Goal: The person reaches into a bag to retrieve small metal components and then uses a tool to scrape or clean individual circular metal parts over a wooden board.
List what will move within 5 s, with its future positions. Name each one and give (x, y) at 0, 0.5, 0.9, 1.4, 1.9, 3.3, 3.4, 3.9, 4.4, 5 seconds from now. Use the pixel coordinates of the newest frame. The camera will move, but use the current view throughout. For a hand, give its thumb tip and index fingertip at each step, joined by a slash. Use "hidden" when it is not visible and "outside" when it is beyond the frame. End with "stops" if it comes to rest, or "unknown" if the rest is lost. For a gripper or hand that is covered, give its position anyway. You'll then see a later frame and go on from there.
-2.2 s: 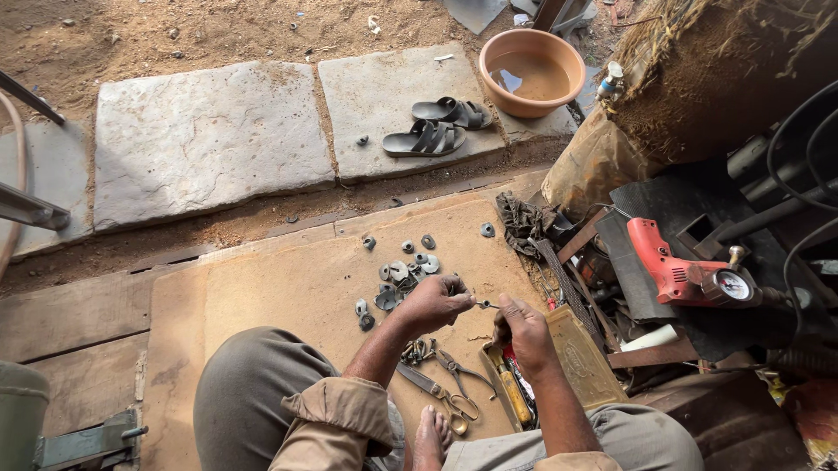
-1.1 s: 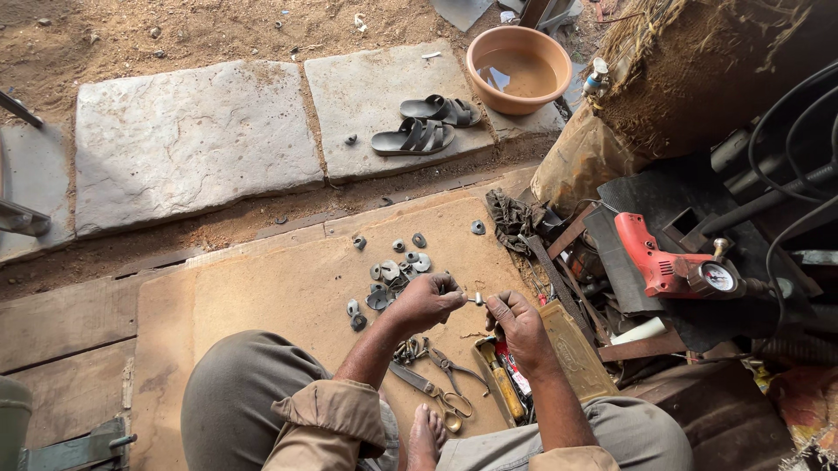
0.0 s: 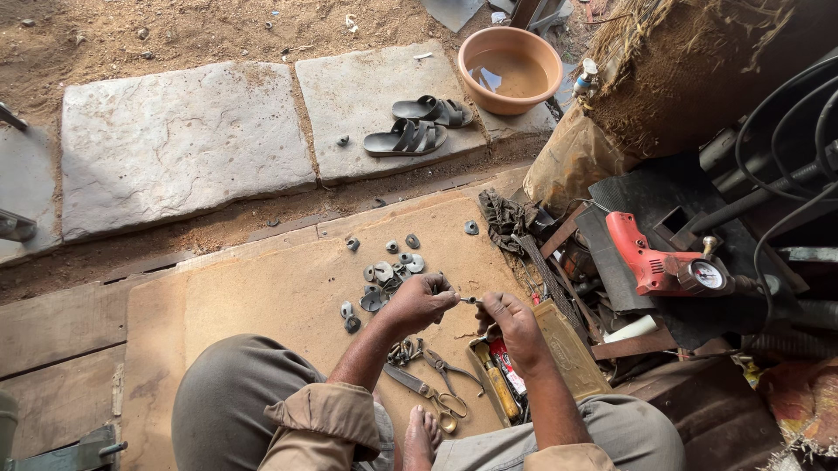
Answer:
large metal scissors: (426, 391) (426, 391) (426, 391) (426, 391) (426, 391) (426, 391) (426, 391) (416, 391) (416, 390) (451, 296)
round rubber valve base: (443, 288) (444, 288) (447, 288) (447, 301) (446, 307) (412, 313) (413, 312) (397, 287) (400, 266) (414, 276)
left hand: (457, 296)/(450, 304) (460, 297)/(453, 306) (461, 296)/(455, 304) (458, 286)/(465, 287) (458, 289)/(464, 283) (414, 277)/(423, 271) (412, 272)/(427, 264) (394, 256)/(430, 249) (390, 240)/(429, 249) (409, 265)/(427, 267)
right hand: (491, 298)/(483, 314) (490, 295)/(484, 315) (492, 298)/(487, 297) (485, 300)/(480, 295) (466, 305)/(466, 304) (458, 383)/(457, 381) (446, 391)/(443, 389) (440, 406)/(441, 408) (436, 420)/(444, 415) (446, 337)/(456, 339)

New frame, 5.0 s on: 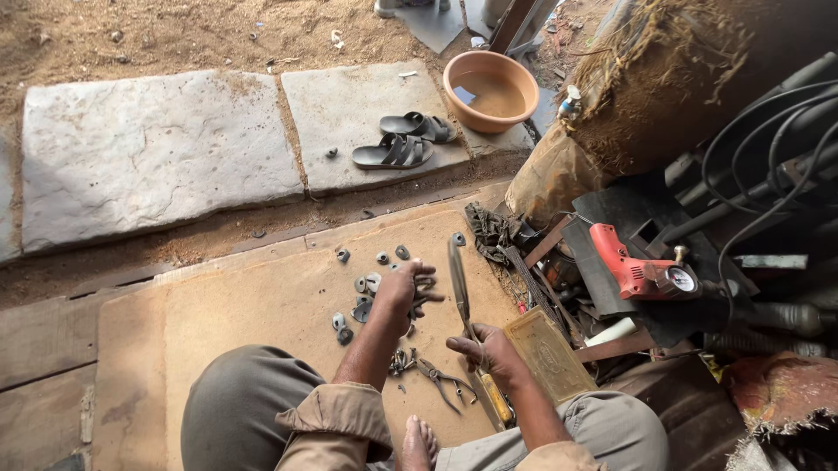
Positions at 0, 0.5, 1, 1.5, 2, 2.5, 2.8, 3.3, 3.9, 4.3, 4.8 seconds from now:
large metal scissors: (462, 301) (482, 293) (461, 314) (453, 319) (453, 316) (458, 315) (454, 314) (456, 310) (457, 317) stops
round rubber valve base: (419, 281) (420, 282) (432, 272) (445, 288) (440, 281) (445, 290) (439, 285) (446, 281) (444, 288) (438, 287) (443, 292)
left hand: (415, 270)/(431, 273) (420, 278)/(423, 273) (425, 263)/(427, 270) (443, 276)/(441, 285) (440, 270)/(439, 279) (446, 280)/(444, 285) (439, 275)/(434, 281) (443, 279)/(445, 291) (442, 286)/(440, 299) (436, 279)/(437, 288) (446, 287)/(442, 297)
right hand: (450, 343)/(457, 344) (456, 333)/(459, 325) (454, 334)/(445, 342) (456, 336)/(432, 352) (441, 340)/(444, 356) stops

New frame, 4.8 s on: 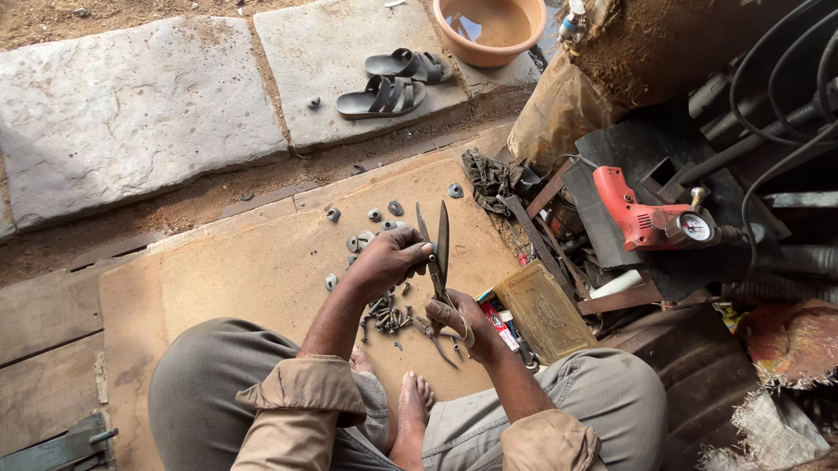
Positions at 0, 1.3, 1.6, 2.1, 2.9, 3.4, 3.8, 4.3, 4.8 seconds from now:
round rubber valve base: (428, 251) (435, 250) (422, 245) (432, 246) (413, 251) (443, 239) (452, 242) (445, 245) (431, 255)
left hand: (430, 246)/(428, 256) (429, 247)/(429, 258) (422, 238)/(419, 251) (427, 238)/(430, 248) (420, 243)/(419, 255) (439, 245)/(431, 240) (442, 247)/(435, 236) (438, 247)/(435, 245) (434, 257)/(435, 252)

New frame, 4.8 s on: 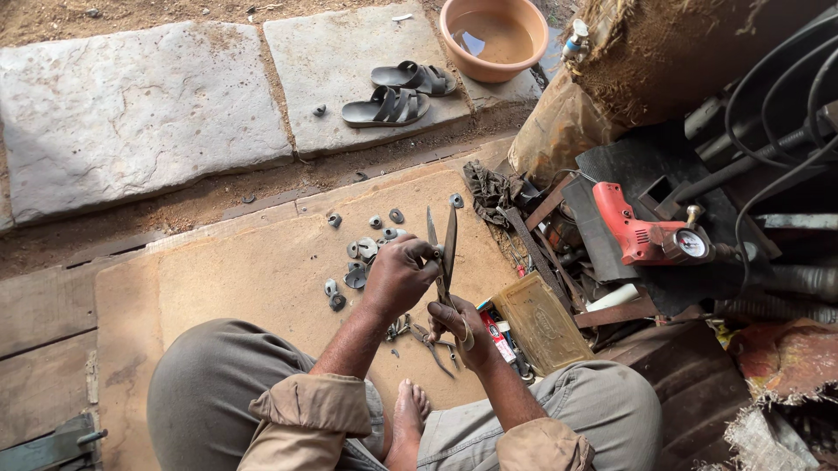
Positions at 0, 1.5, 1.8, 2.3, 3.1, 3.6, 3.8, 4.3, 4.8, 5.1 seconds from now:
large metal scissors: (444, 279) (438, 280) (438, 280) (439, 279) (441, 274) (447, 265) (484, 243) (488, 236) (446, 267) (440, 269)
round rubber valve base: (437, 253) (430, 251) (431, 249) (433, 251) (424, 250) (437, 290) stops
round rubber valve base: hidden hidden hidden hidden hidden hidden hidden (377, 237) (398, 257) (409, 246)
left hand: (435, 263)/(435, 258) (426, 259)/(423, 264) (428, 258)/(423, 253) (429, 258)/(428, 253) (428, 258)/(425, 253) (397, 235)/(387, 234) (396, 236)/(390, 240) (408, 250)/(403, 259) (405, 247)/(413, 240) (407, 241)/(415, 236)
right hand: (435, 306)/(433, 318) (427, 310)/(434, 321) (426, 310)/(433, 320) (427, 312)/(432, 319) (432, 304)/(441, 313) (440, 299)/(440, 305) (470, 275)/(471, 286) (471, 267)/(476, 278) (432, 297)/(437, 309) (429, 302)/(433, 311)

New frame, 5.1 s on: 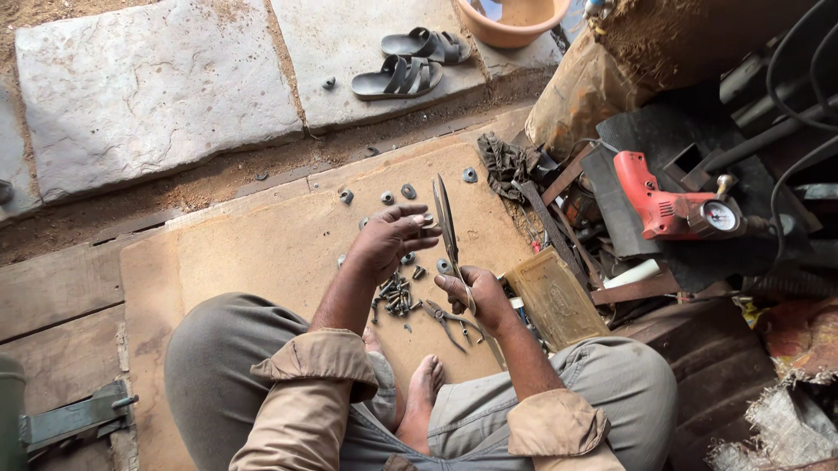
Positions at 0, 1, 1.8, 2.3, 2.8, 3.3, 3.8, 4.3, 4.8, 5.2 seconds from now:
large metal scissors: (450, 246) (453, 258) (458, 262) (453, 261) (450, 262) (454, 254) (452, 255) (453, 258) (446, 259) (455, 254)
round rubber valve base: (419, 222) (444, 230) (450, 235) (441, 230) (441, 234) (444, 228) (443, 223) (444, 233) (434, 227) (444, 221)
left hand: (417, 217)/(425, 213) (441, 219)/(444, 235) (447, 224)/(451, 240) (441, 223)/(445, 240) (439, 227)/(441, 240) (437, 219)/(440, 233) (435, 222)/(437, 227) (441, 232)/(438, 239) (432, 221)/(428, 227) (442, 212)/(444, 223)

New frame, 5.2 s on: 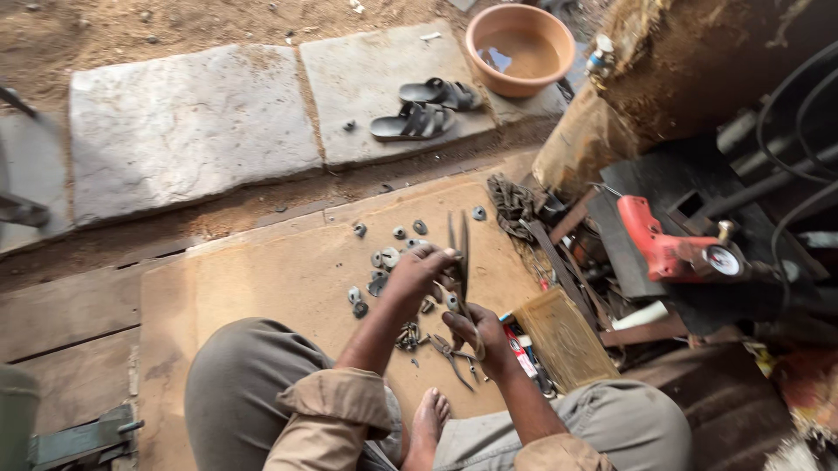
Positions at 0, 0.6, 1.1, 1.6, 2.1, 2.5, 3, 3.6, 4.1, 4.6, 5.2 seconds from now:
round rubber valve base: (452, 259) (447, 270) (435, 262) (454, 272) (443, 268) (451, 262) (448, 277) (450, 265) (455, 261) (454, 266) (450, 266)
left hand: (450, 250)/(452, 261) (449, 266)/(443, 277) (438, 258)/(436, 266) (451, 264)/(450, 276) (444, 263)/(440, 274) (445, 254)/(446, 269) (448, 271)/(445, 282) (444, 259)/(442, 262) (456, 271)/(453, 264) (454, 274)/(458, 264) (452, 275)/(451, 273)
right hand: (447, 315)/(450, 324) (449, 322)/(450, 333) (441, 330)/(447, 340) (451, 324)/(450, 331) (448, 331)/(450, 341) (445, 326)/(450, 337) (449, 326)/(445, 336) (448, 326)/(450, 335) (446, 322)/(448, 329) (452, 320)/(453, 335) (446, 325)/(451, 335)

